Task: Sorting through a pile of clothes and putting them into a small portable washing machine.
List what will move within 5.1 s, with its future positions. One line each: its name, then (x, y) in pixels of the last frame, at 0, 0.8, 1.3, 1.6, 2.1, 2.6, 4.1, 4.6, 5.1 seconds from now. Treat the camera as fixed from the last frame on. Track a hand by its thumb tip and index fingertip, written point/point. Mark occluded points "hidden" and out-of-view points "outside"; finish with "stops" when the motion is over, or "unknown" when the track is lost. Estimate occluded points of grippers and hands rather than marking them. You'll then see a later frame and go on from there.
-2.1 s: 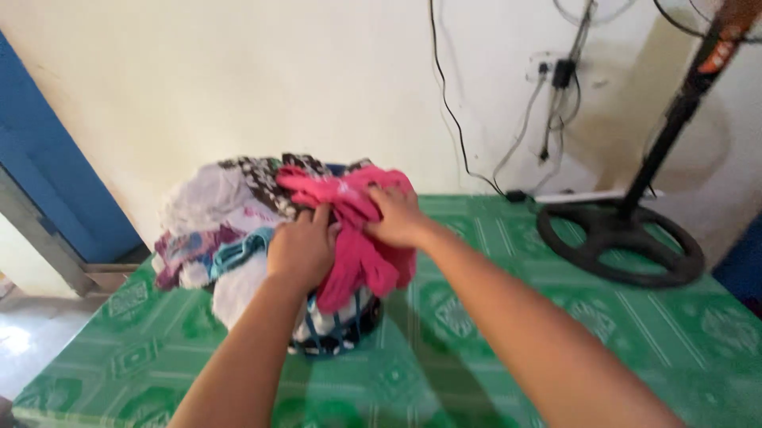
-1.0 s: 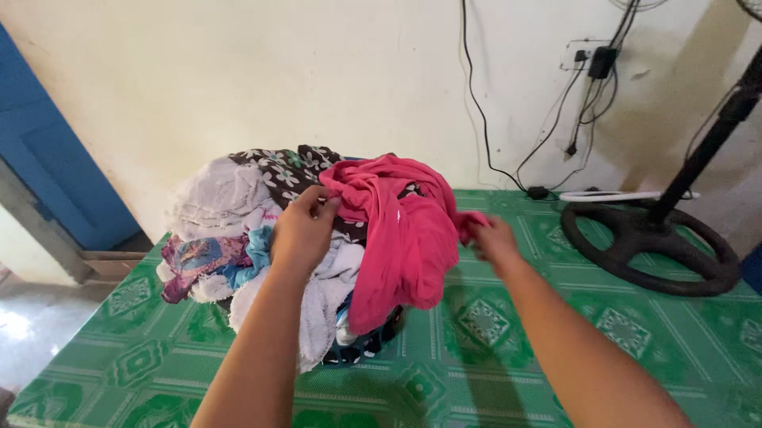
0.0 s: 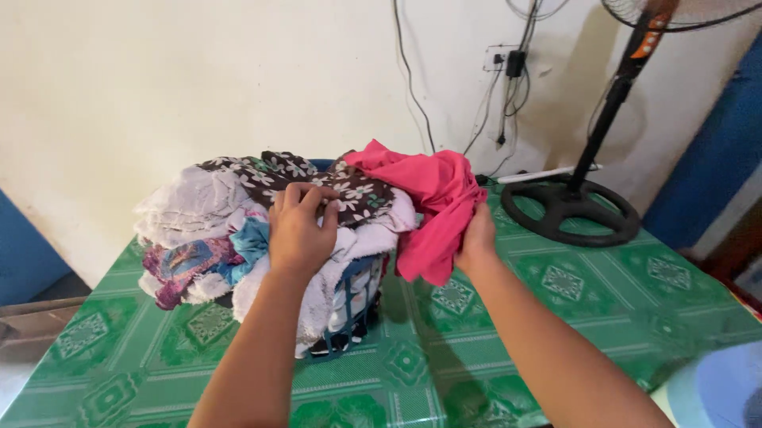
pink leggings with white cat print: (438, 204) (461, 278) (482, 291) (539, 332) (561, 299) (514, 307) (512, 327) (524, 344) (562, 370)
left hand: (335, 205)/(333, 198) (458, 355)/(448, 294) (466, 293)/(454, 257) (481, 302)/(469, 270) (553, 318)/(540, 291) (499, 298)/(488, 297) (436, 287)/(452, 291) (448, 329)/(460, 327) (545, 362)/(524, 329)
right hand: (477, 199)/(452, 191) (492, 265)/(470, 257) (533, 295)/(509, 288) (608, 301)/(592, 295) (585, 261)/(567, 256) (527, 332)/(510, 318) (581, 326)/(562, 320) (619, 311)/(611, 310) (591, 319)/(558, 326)

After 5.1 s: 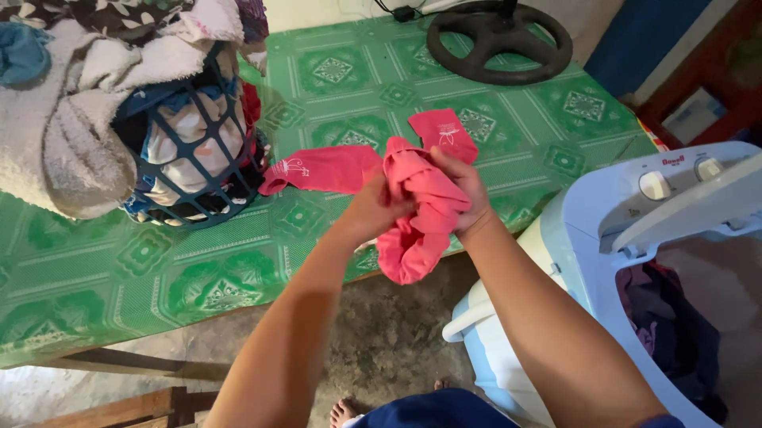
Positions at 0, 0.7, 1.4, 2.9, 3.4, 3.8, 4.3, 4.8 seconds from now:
pink leggings with white cat print: (417, 200) (407, 200) (401, 182) (436, 205) (466, 203) (458, 199) (422, 204) (402, 193)
left hand: (407, 196)/(396, 171) (365, 150)/(385, 146) (371, 136)/(386, 135) (410, 191)/(408, 188) (456, 204)/(451, 201) (406, 165)/(409, 171) (383, 159)/(391, 158) (327, 151)/(345, 146)
right hand: (438, 146)/(406, 156) (448, 166)/(438, 168) (424, 197)/(465, 158) (494, 175)/(478, 170) (511, 173)/(499, 165) (510, 172)/(503, 153) (430, 213)/(440, 202) (446, 149)/(429, 150)

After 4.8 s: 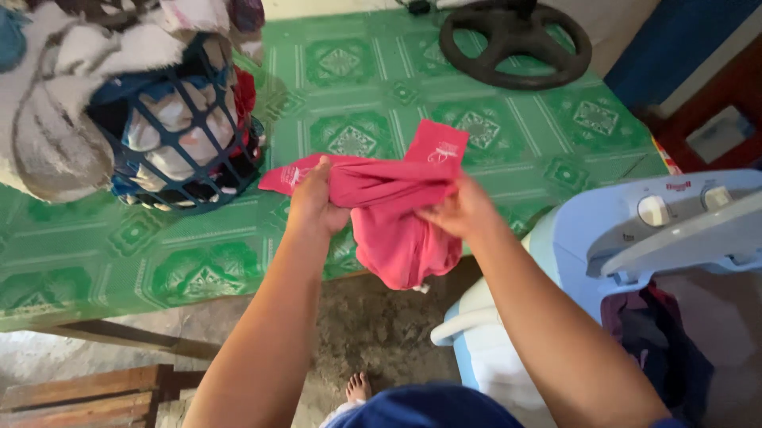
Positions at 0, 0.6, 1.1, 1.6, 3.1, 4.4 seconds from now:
pink leggings with white cat print: (395, 204) (383, 184) (386, 192) (391, 190) (390, 178) (384, 204)
left hand: (323, 155)/(341, 152) (375, 224)/(356, 213) (350, 216)/(355, 213) (364, 174)/(376, 165) (391, 197)/(394, 191) (378, 199)/(368, 180)
right hand: (444, 163)/(428, 163) (428, 218)/(423, 217) (437, 221)/(424, 211) (410, 201)/(424, 194) (439, 166)/(420, 170) (384, 210)/(394, 186)

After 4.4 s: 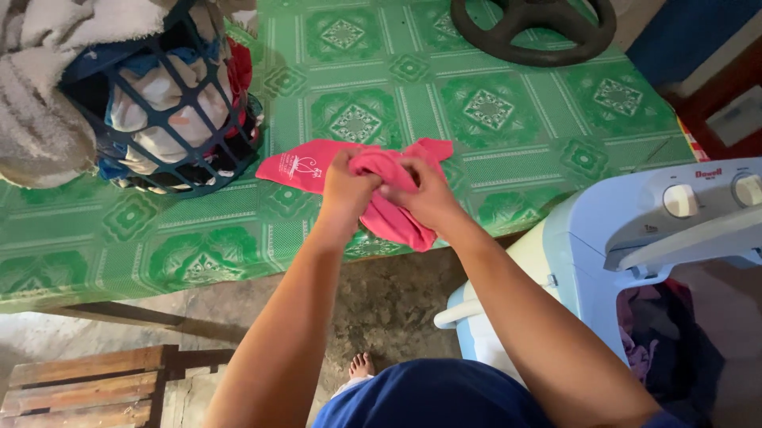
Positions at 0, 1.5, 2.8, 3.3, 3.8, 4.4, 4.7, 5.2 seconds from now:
pink leggings with white cat print: (383, 181) (379, 187) (398, 165) (389, 179) (386, 186) (400, 176) stops
left hand: (377, 175)/(366, 155) (360, 155)/(372, 154) (406, 143)/(371, 125) (356, 136)/(363, 137) (357, 136)/(366, 116) (393, 181)/(406, 179) (375, 197)/(378, 161) (392, 172)/(397, 154)
right hand: (384, 187)/(394, 161) (396, 189)/(402, 185) (434, 115)/(441, 130) (445, 142)/(448, 155) (428, 153)/(436, 166) (418, 202)/(433, 146) (415, 206)/(419, 149) (410, 184)/(426, 168)

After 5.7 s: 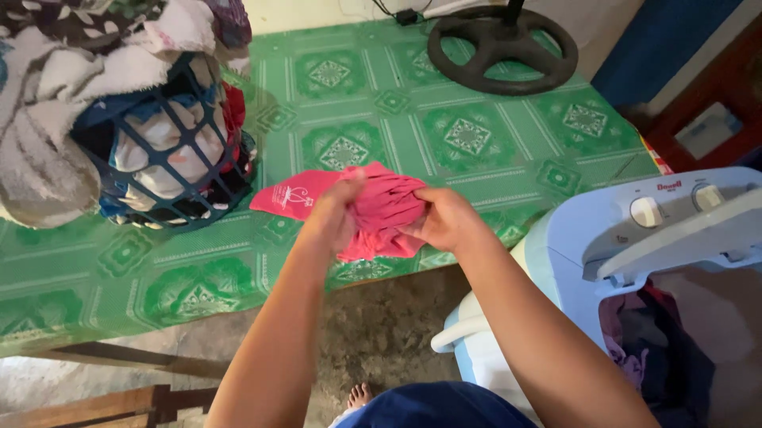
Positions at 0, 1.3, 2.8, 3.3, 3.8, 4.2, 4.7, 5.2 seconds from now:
pink leggings with white cat print: (379, 210) (388, 206) (395, 212) (388, 210) (392, 212) (398, 204) stops
left hand: (351, 169)/(373, 172) (384, 157)/(374, 150) (375, 192)/(372, 169) (376, 189)/(364, 168) (372, 182)/(383, 180) (374, 174)/(387, 169) (375, 169)/(376, 171) (394, 164)/(395, 146)
right hand: (417, 189)/(400, 191) (419, 172)/(419, 172) (435, 195)/(429, 198) (448, 182)/(439, 180) (436, 183)/(422, 178) (457, 171)/(447, 179) (473, 156)/(473, 162) (426, 140)/(426, 154)

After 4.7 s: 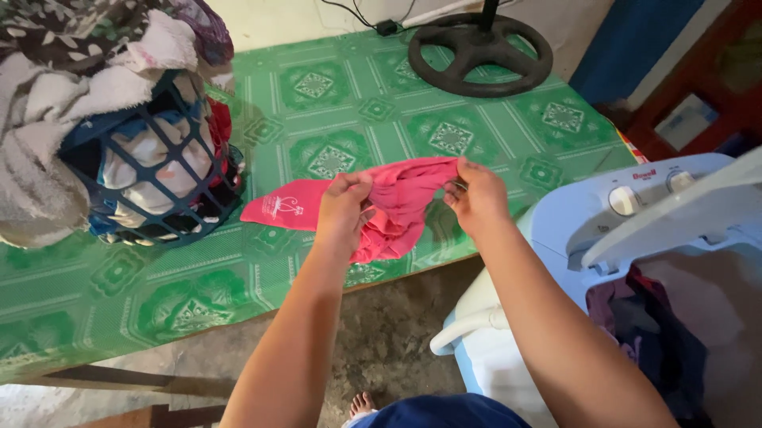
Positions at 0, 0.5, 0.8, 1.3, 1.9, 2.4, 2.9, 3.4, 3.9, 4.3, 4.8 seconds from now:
pink leggings with white cat print: (391, 206) (389, 204) (383, 201) (356, 210) (357, 208) (353, 206) (348, 220) (352, 229) (336, 227) (348, 205) (389, 186)
left hand: (365, 177)/(366, 179) (383, 171)/(383, 155) (366, 159)/(362, 148) (306, 215)/(306, 216) (330, 179)/(322, 157) (335, 255)/(316, 236) (282, 252)/(282, 254) (269, 253)/(274, 253) (293, 209)/(302, 204) (293, 164)/(290, 150) (363, 207)/(366, 201)
right hand: (458, 160)/(459, 165) (412, 147)/(413, 160) (410, 138)/(414, 147) (453, 128)/(457, 117) (482, 152)/(499, 139) (377, 254)/(378, 220) (398, 233)/(396, 224) (462, 230)/(454, 227) (363, 225)/(364, 214) (427, 148)/(429, 147) (415, 205)/(415, 194)

